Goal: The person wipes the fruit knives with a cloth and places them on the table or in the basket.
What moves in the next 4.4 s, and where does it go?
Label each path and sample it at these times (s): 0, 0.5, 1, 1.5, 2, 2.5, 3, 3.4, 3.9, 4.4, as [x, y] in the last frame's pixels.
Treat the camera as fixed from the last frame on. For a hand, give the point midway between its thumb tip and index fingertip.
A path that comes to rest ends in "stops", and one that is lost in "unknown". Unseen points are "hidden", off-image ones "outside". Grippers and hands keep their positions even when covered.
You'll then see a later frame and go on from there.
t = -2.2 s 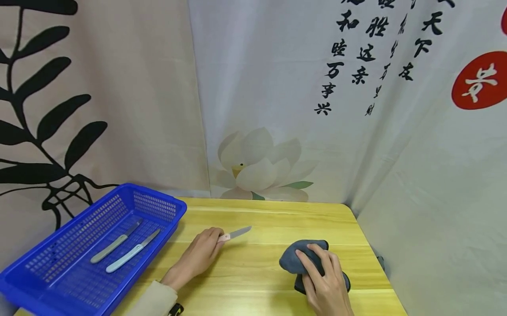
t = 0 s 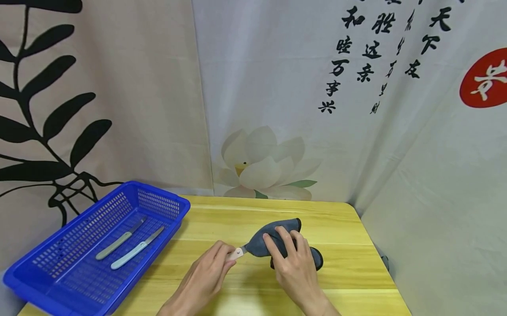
dark gray cloth: [280, 243] [291, 239] [266, 253] [267, 250] [274, 247] [288, 240] [294, 239] [268, 252] [272, 250] [281, 244]
right hand: [265, 242] [276, 235] [250, 255] [252, 253] [259, 248] [273, 236] [280, 234] [253, 255] [257, 253] [266, 244]

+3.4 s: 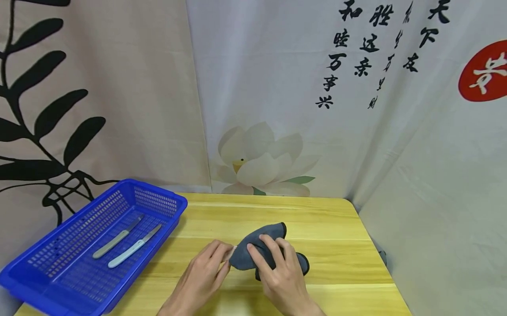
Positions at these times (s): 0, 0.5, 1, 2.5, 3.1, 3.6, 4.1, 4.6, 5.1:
dark gray cloth: [265, 249] [269, 248] [279, 241] [263, 252] [276, 245] [286, 240] [282, 242] [264, 252] [270, 247]
right hand: [250, 253] [254, 250] [263, 242] [247, 257] [261, 245] [271, 238] [268, 242] [250, 257] [255, 251]

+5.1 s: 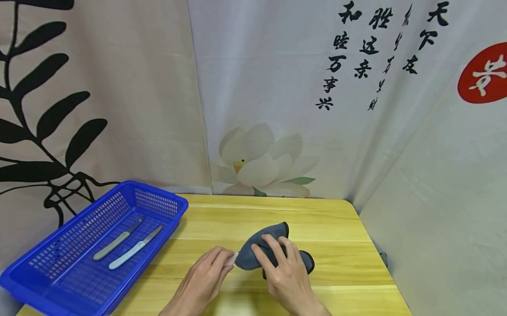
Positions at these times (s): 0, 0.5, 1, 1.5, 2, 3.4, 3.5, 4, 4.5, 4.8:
pink-handled fruit knife: [234, 257] [238, 257] [235, 255] [233, 255] hidden [235, 251] [234, 251] [234, 250] [236, 253] [229, 278]
dark gray cloth: [270, 248] [279, 243] [286, 240] [265, 254] [266, 251] [301, 233] [302, 233] [292, 237] [266, 247] [264, 247]
right hand: [255, 253] [265, 243] [272, 239] [250, 257] [253, 257] [287, 228] [287, 229] [279, 237] [252, 253] [250, 253]

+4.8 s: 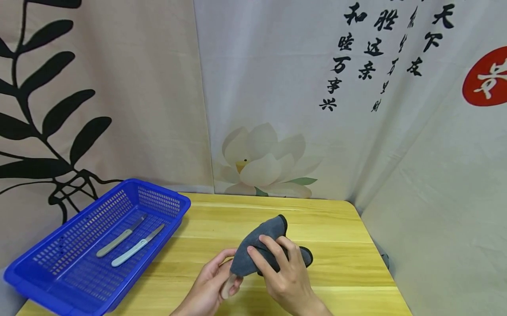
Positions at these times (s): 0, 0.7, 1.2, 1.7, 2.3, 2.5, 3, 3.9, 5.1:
pink-handled fruit knife: [232, 276] [242, 261] [245, 260] [240, 256] [233, 277] [235, 275] [242, 261] [243, 261] [234, 274]
dark gray cloth: [267, 247] [278, 238] [289, 232] [286, 238] [269, 250] [271, 248] [278, 239] [296, 229] [271, 246]
right hand: [253, 253] [264, 241] [275, 232] [273, 240] [255, 254] [257, 252] [265, 242] [280, 225] [256, 252]

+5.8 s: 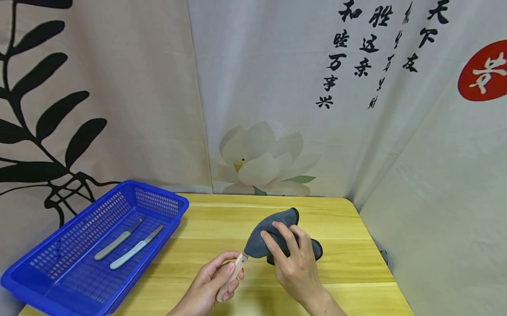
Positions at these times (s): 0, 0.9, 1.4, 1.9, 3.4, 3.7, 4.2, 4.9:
pink-handled fruit knife: [241, 261] [238, 258] [228, 283] [233, 276] [236, 259] [225, 285] [233, 277] [242, 265]
dark gray cloth: [279, 236] [283, 237] [263, 252] [268, 246] [273, 245] [265, 251] [272, 245] [287, 232]
right hand: [265, 237] [268, 239] [249, 258] [253, 252] [258, 250] [251, 257] [257, 251] [271, 233]

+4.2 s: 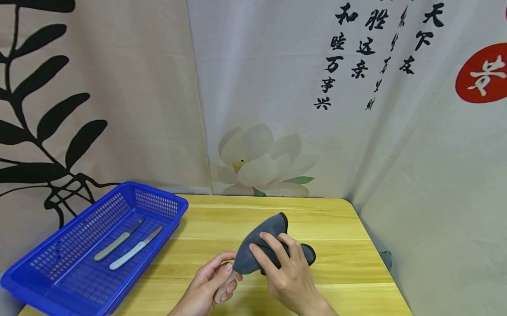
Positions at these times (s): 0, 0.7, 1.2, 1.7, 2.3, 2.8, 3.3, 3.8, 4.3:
pink-handled fruit knife: [231, 276] [240, 265] [223, 256] [185, 234] [140, 212] [126, 212] [127, 233] [125, 232] [123, 230]
dark gray cloth: [269, 245] [284, 232] [296, 230] [299, 236] [304, 243] [309, 249] [315, 253] [327, 254] [342, 241]
left hand: [233, 260] [234, 265] [216, 257] [181, 235] [136, 213] [120, 213] [121, 209] [158, 207] [193, 231]
right hand: [254, 251] [269, 233] [281, 227] [285, 232] [291, 239] [297, 245] [303, 247] [316, 247] [330, 235]

